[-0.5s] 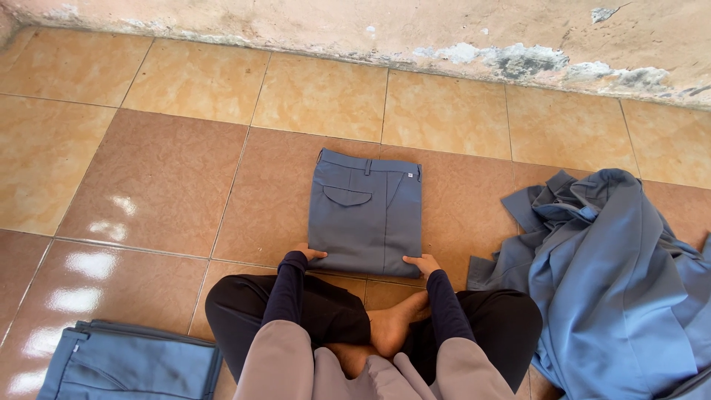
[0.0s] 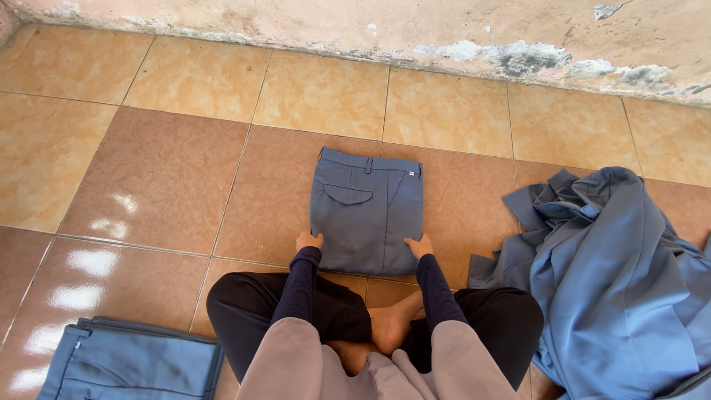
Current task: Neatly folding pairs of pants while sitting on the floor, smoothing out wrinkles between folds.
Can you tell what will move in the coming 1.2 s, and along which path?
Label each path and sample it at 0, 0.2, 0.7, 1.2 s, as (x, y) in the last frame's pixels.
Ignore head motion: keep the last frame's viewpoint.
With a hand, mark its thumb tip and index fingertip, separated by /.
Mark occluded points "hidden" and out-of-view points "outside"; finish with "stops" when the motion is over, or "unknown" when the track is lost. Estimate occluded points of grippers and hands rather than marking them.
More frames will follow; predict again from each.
folded gray-blue pants: (367, 213) (370, 230) (371, 232) (376, 229)
left hand: (322, 231)/(310, 232) (327, 254)/(316, 246) (334, 217)/(322, 221) (325, 211)/(320, 205)
right hand: (403, 238)/(418, 234) (410, 254)/(421, 246) (408, 227)/(418, 233) (428, 229)/(433, 226)

